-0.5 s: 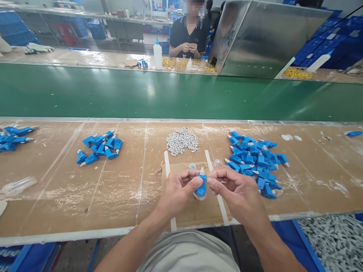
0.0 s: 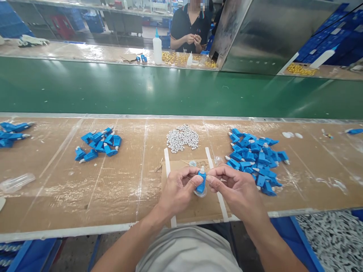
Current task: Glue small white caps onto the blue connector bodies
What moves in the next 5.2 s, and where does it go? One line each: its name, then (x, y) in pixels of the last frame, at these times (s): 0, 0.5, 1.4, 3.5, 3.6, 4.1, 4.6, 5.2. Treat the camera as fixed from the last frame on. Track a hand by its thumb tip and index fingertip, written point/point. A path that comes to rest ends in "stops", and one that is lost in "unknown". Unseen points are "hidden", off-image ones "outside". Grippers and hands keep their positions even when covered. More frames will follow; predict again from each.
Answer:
blue connector body with white tip: (201, 182) (206, 187) (195, 190) hidden hidden hidden hidden hidden
blue connector body with white tip: hidden hidden hidden hidden hidden hidden (196, 174) (181, 170)
small white cap: (206, 177) (211, 181) (195, 181) hidden hidden hidden hidden hidden
left hand: (205, 177)/(207, 177) (209, 181)/(215, 179) (195, 189)/(205, 186) (193, 189)/(202, 183) (198, 192)/(208, 187) unknown
right hand: (208, 177)/(208, 181) (212, 184)/(215, 182) (218, 179)/(203, 172) (253, 122)/(254, 124) (248, 121)/(250, 121) unknown

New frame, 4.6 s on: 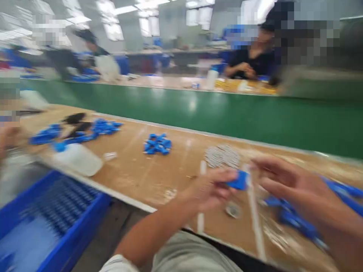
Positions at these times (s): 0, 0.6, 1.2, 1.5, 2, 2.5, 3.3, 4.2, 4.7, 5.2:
blue connector body with white tip: (239, 180) (222, 177) (224, 183) (233, 194) (241, 202) (241, 203) (219, 189) (214, 189) (215, 188) (230, 195)
thin wooden glue stick: hidden (242, 205) (246, 206) (271, 198) (257, 195) (256, 195) (251, 206) hidden hidden hidden
small white cap: hidden hidden hidden hidden hidden hidden hidden hidden (235, 172) (240, 194)
left hand: (245, 178)/(243, 180) (221, 174)/(225, 174) (222, 180)/(226, 182) (230, 189)/(235, 192) (237, 195)/(242, 200) (239, 197)/(243, 202) (217, 185)/(221, 187) (213, 184)/(212, 188) (214, 182)/(215, 185) (230, 190)/(233, 192)
right hand: (266, 180)/(260, 164) (241, 200)/(238, 200) (250, 203)/(246, 205) (280, 195)/(277, 197) (271, 199)/(268, 194) (268, 198)/(263, 196) (254, 203)/(251, 200) (224, 166)/(223, 168) (236, 171)/(233, 172) (241, 194)/(240, 196)

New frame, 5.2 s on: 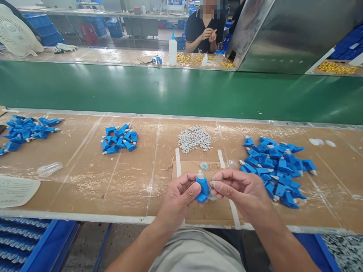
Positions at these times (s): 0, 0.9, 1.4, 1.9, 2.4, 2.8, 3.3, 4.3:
blue connector body with white tip: (202, 189) (204, 187) (206, 189) (192, 181) hidden hidden hidden hidden
blue connector body with white tip: hidden hidden hidden hidden hidden hidden (215, 160) (190, 170)
left hand: (202, 183)/(204, 183) (204, 185)/(207, 183) (206, 183)/(209, 186) (184, 169)/(185, 174) unknown
right hand: (213, 184)/(212, 185) (211, 184)/(210, 189) (213, 183)/(218, 188) (222, 182)/(224, 184) (282, 141)/(281, 145) (243, 129)/(247, 129) (221, 153)/(218, 149) (213, 185)/(213, 189)

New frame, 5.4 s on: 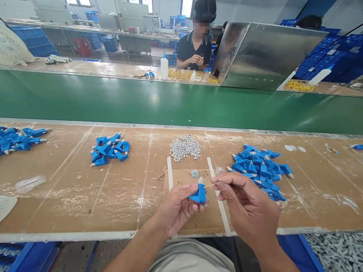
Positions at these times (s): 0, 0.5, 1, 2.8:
blue connector body with white tip: (200, 194) (199, 193) (196, 192) (177, 192)
left hand: (197, 185)/(202, 194) (197, 184)/(201, 193) (195, 185)/(198, 192) (178, 181)/(179, 188)
right hand: (221, 184)/(216, 182) (216, 188)/(213, 185) (224, 185)/(223, 183) (194, 152)/(193, 154)

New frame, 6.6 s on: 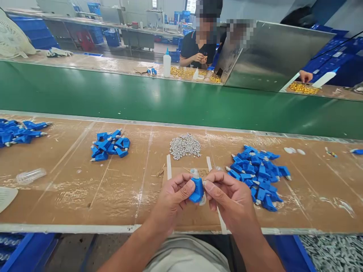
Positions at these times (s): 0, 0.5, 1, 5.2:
left hand: (197, 182)/(199, 184) (195, 182)/(197, 183) (199, 183)/(201, 186) (204, 176)/(202, 168)
right hand: (207, 185)/(204, 187) (202, 184)/(202, 188) (205, 183)/(207, 183) (285, 149)/(284, 139)

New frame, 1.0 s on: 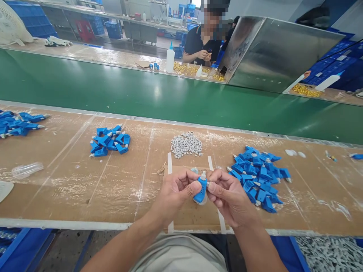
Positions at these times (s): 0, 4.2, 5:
left hand: (202, 183)/(203, 186) (208, 175)/(205, 168) (184, 164)/(185, 162)
right hand: (208, 183)/(210, 183) (289, 150)/(289, 140) (206, 191)/(202, 188)

